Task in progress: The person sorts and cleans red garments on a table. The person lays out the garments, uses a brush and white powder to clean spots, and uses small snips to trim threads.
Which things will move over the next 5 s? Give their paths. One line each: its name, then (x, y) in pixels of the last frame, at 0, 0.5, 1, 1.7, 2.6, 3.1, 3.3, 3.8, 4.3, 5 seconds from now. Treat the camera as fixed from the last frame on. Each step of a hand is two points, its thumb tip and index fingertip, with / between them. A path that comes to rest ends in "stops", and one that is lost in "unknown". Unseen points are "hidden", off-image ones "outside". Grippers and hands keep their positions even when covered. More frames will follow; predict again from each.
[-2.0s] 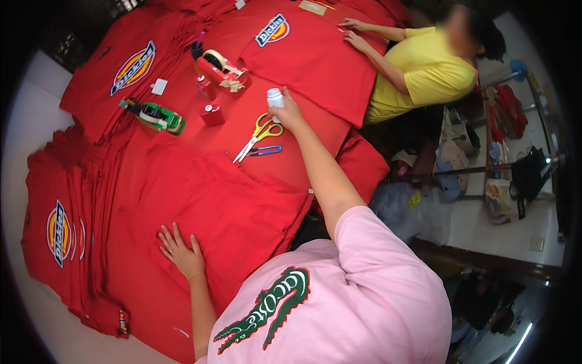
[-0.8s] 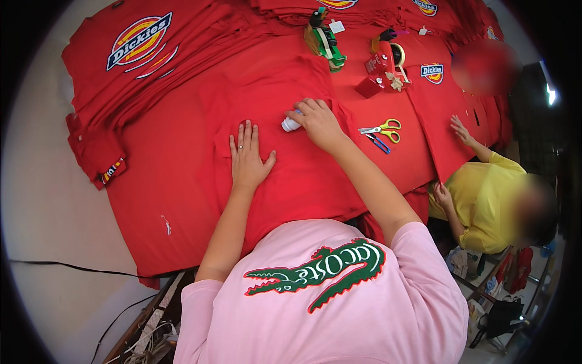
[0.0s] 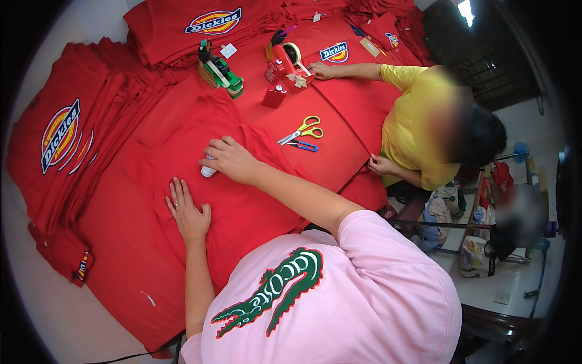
small white powder bottle: (209, 167) (212, 167) (227, 155) (272, 116) (212, 162) (206, 168) (207, 166) (210, 165) (214, 161) (208, 158)
right hand: (214, 165)/(204, 161) (217, 165)/(208, 161) (231, 154)/(221, 147) (265, 124)/(274, 109) (221, 155)/(209, 151) (209, 166)/(199, 161) (209, 166)/(199, 161) (215, 162)/(204, 157) (218, 159)/(214, 156) (219, 152)/(210, 150)

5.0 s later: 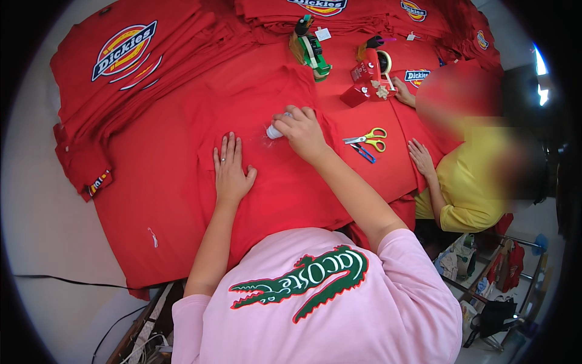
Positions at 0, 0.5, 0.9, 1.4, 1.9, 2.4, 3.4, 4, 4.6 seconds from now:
small white powder bottle: (276, 130) (286, 137) (287, 132) (313, 90) (344, 76) stops
toothbrush with green head: hidden hidden hidden hidden hidden (308, 18) (280, 146) (290, 147) (301, 136)
right hand: (285, 128)/(277, 123) (292, 133)/(287, 131) (292, 127)/(288, 124) (306, 100)/(315, 87) (346, 72)/(353, 63) (306, 24)/(309, 14) (282, 147)/(289, 153) (290, 149)/(302, 154) (301, 139)/(312, 145)

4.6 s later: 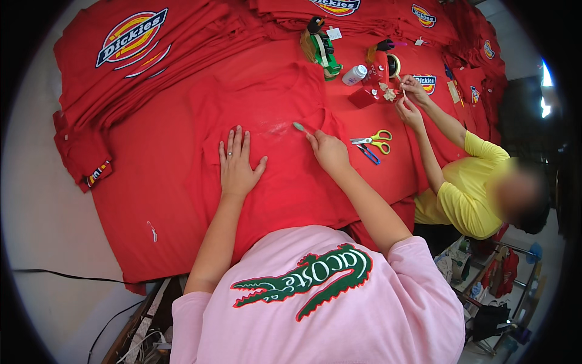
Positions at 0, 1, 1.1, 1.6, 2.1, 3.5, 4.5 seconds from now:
toothbrush with green head: (307, 133) (282, 132) (258, 152) (302, 126) (285, 153) (316, 130) (304, 131)
right hand: (307, 136)/(317, 142) (287, 140)/(294, 146) (274, 151)/(279, 156) (301, 135)/(297, 143) (294, 158)/(294, 168) (313, 139)/(311, 146) (308, 142)/(309, 147)

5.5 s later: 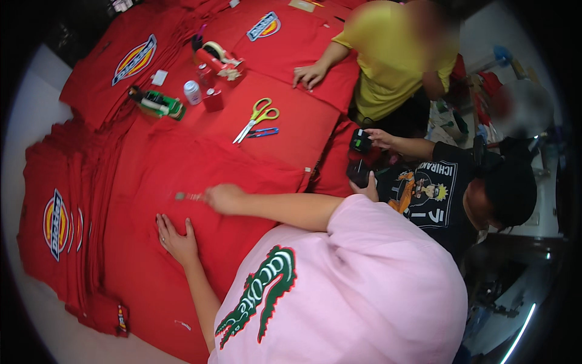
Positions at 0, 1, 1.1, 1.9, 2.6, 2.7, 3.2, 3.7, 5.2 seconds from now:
toothbrush with green head: (194, 197) (197, 165) (193, 169) (197, 215) (217, 175) (219, 191) (198, 198) (191, 208) (183, 217)
left hand: (185, 220)/(162, 214) (177, 229)/(157, 222) stops
right hand: (205, 200)/(214, 199) (203, 179)/(211, 180) (202, 179)/(209, 179) (209, 213)/(216, 207) (233, 178)/(239, 173) (234, 191)/(241, 185) (211, 199)/(220, 195) (204, 210)/(213, 205) (195, 217)/(204, 212)

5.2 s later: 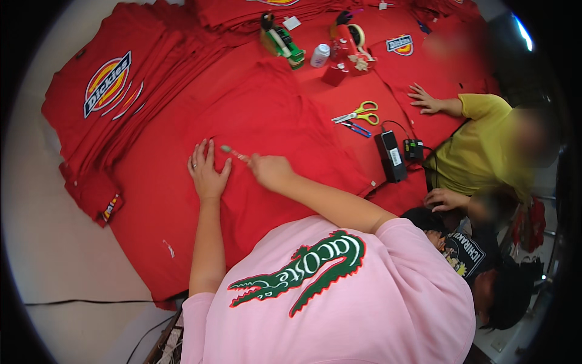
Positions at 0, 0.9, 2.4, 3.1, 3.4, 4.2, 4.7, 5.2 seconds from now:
toothbrush with green head: (239, 156) (284, 135) (259, 142) (403, 106) (393, 121) (292, 119) (309, 118) (277, 130)
left hand: (227, 161)/(210, 141) (228, 160)/(211, 141) (227, 161)/(211, 143) (213, 158)/(202, 142) (206, 151)/(196, 135) (211, 141)/(204, 138) stops
right hand: (251, 161)/(261, 162) (297, 144)/(306, 144) (275, 146)/(285, 146) (393, 113)/(388, 112) (388, 121)/(383, 120) (291, 137)/(288, 143) (309, 136)/(306, 142) (292, 143)/(292, 152)

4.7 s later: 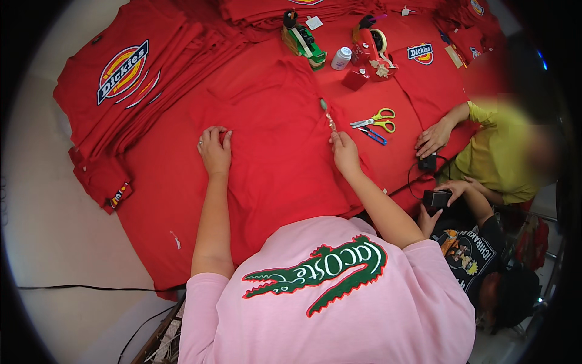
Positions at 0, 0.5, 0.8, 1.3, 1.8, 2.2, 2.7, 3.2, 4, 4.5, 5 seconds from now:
toothbrush with green head: (330, 120) (298, 129) (309, 117) (277, 144) (332, 118) (273, 170) (299, 163) (318, 132) (315, 90) (297, 125) (327, 83)
left hand: (230, 132)/(224, 131) (230, 132)/(223, 130) (230, 131)/(223, 130) (230, 130)/(224, 129) (231, 134)/(224, 131) (253, 193)/(252, 187) (255, 193)/(254, 186) (256, 192)/(255, 186) (260, 186)/(255, 182) (248, 137)/(244, 127) (226, 134)/(219, 134)
right hand: (329, 139)/(325, 144) (312, 144)/(310, 152) (311, 136)/(307, 143) (293, 149)/(292, 157) (329, 134)/(325, 141) (295, 166)/(297, 171) (314, 172)/(316, 176) (320, 144)/(320, 151) (316, 105)/(316, 112) (311, 133)/(312, 141) (321, 98)/(329, 100)

